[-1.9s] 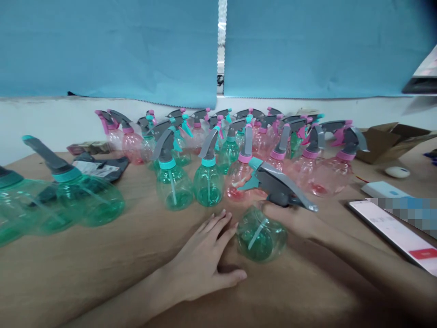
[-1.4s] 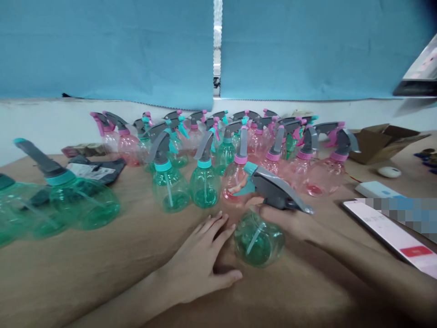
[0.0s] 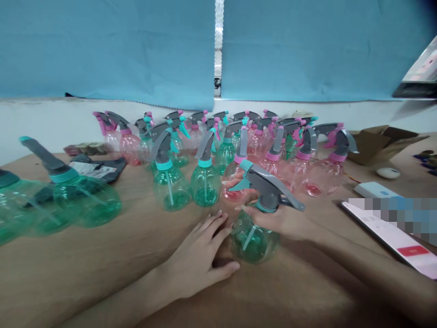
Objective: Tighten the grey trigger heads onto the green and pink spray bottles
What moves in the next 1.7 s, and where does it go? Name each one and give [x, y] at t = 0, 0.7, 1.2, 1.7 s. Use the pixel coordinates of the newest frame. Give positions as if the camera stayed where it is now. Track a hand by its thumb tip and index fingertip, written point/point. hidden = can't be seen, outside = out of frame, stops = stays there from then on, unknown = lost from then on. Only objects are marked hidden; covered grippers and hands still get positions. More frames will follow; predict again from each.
right hand: [243, 205]/[229, 193] [253, 207]/[237, 197] unknown

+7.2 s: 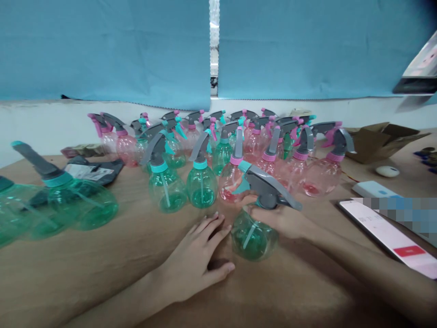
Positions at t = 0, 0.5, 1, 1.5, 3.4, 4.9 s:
green spray bottle with grey trigger head: [257, 225] [256, 224] [255, 224] [255, 224] hidden [118, 209]
right hand: [249, 208]/[234, 189] [245, 208]/[233, 178] [242, 206]/[234, 174] [243, 206]/[230, 172] unknown

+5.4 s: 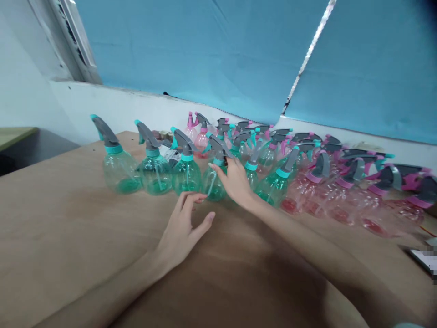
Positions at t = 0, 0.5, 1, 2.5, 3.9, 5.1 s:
green spray bottle with grey trigger head: [249, 177] [249, 177] [249, 177] [337, 249] hidden [331, 232]
left hand: [209, 212]/[208, 200] [210, 213]/[208, 201] [214, 218]/[214, 207] [344, 282]/[326, 229] [289, 248]/[289, 222] [289, 248]/[286, 223]
right hand: [212, 164]/[219, 158] [214, 177]/[228, 158] [250, 182]/[261, 169] [361, 240]/[344, 196] unknown

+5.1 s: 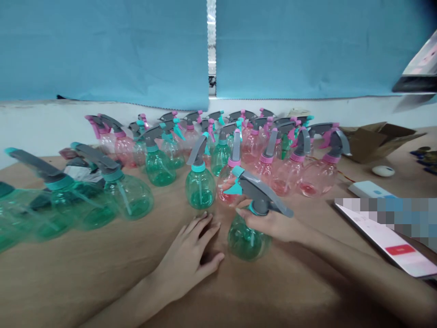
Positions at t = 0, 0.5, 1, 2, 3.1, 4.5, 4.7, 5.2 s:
right hand: [243, 215]/[238, 213] [245, 212]/[234, 199] [244, 214]/[231, 202] [241, 212]/[225, 182] [241, 210]/[235, 211] [242, 209]/[224, 195] [241, 210]/[229, 207] [241, 210]/[228, 200]

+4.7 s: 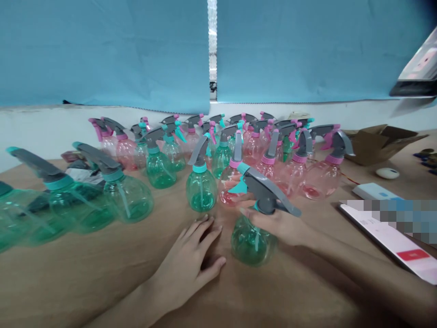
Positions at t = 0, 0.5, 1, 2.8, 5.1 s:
right hand: [244, 210]/[230, 208] [244, 211]/[229, 200] [244, 209]/[228, 200] [246, 212]/[243, 217] unknown

